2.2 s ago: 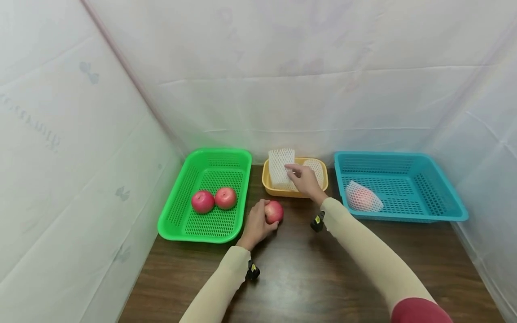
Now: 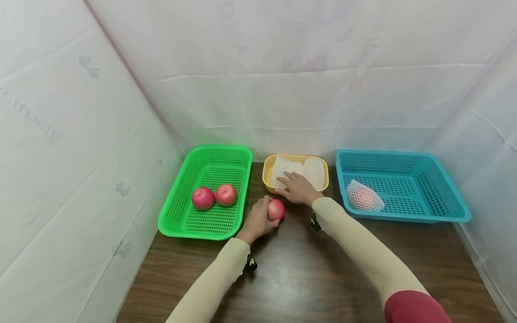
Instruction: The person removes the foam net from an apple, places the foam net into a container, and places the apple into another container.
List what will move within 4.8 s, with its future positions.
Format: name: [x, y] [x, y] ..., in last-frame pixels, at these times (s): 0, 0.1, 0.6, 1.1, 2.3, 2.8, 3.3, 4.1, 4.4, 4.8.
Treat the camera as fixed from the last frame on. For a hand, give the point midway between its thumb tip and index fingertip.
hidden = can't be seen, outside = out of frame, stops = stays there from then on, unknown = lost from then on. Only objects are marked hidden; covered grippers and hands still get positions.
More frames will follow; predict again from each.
red apple: [275, 210] [276, 210] [276, 208] [272, 204] [252, 182] [236, 174] [223, 172] [211, 171] stops
left hand: [270, 210] [270, 209] [270, 209] [268, 204] [247, 180] [231, 172] [219, 168] [206, 167] stops
right hand: [271, 185] [271, 186] [274, 188] [274, 193] [255, 198] [244, 198] [236, 198] [232, 201] [231, 201] unknown

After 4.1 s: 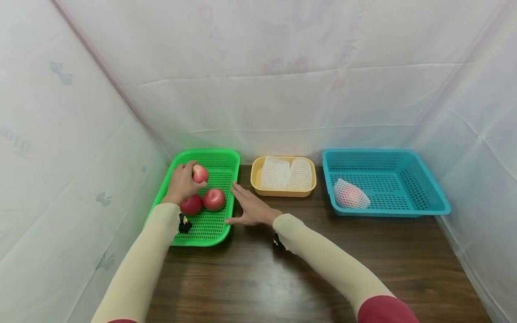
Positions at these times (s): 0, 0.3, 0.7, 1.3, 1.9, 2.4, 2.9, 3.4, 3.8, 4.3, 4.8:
red apple: [199, 175] [198, 174] [198, 175] [201, 179] [202, 182] [203, 182] [203, 183] [202, 185] [197, 185] stops
left hand: [193, 171] [192, 172] [192, 173] [196, 175] [198, 181] [197, 178] [196, 177] [195, 172] [198, 165] [201, 162] unknown

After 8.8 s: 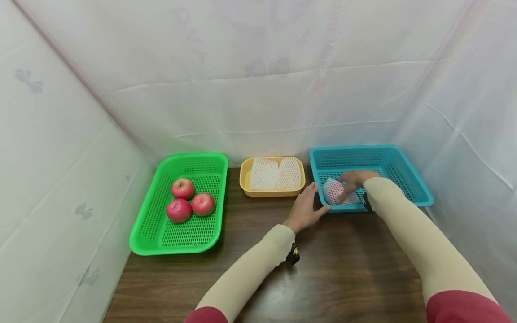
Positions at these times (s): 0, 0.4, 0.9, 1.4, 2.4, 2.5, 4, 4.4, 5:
apple wrapped in white foam net: [338, 192] [340, 192] [341, 189] [342, 189] [341, 189] [341, 189] [339, 180] stops
right hand: [332, 191] [333, 191] [336, 188] [335, 189] [334, 188] [334, 188] [332, 180] stops

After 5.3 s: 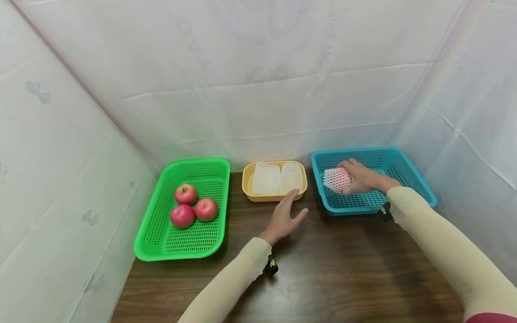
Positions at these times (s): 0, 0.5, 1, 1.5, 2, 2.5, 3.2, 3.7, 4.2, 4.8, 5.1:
apple wrapped in white foam net: [339, 179] [335, 180] [326, 182] [318, 186] [309, 188] [299, 195] [285, 207] [281, 213] [277, 215] stops
left hand: [296, 200] [283, 201] [270, 202] [261, 203] [256, 204] [253, 206] [250, 207] [247, 209] stops
right hand: [333, 181] [329, 181] [320, 183] [311, 186] [301, 189] [291, 196] [278, 207] [274, 214] stops

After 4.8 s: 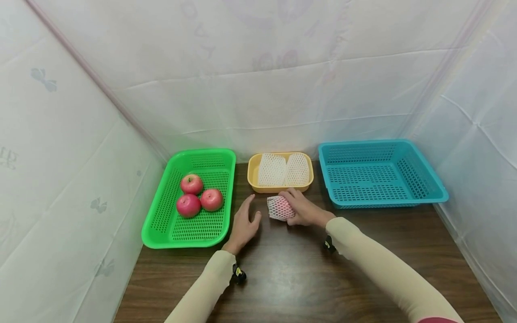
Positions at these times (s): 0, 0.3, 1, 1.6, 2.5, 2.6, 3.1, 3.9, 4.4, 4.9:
left hand: [250, 203] [249, 204] [250, 204] [251, 204] [257, 200] [258, 199] [264, 199] [273, 203] stops
right hand: [276, 208] [276, 208] [275, 207] [276, 205] [286, 203] [287, 204] [291, 205] [297, 206] stops

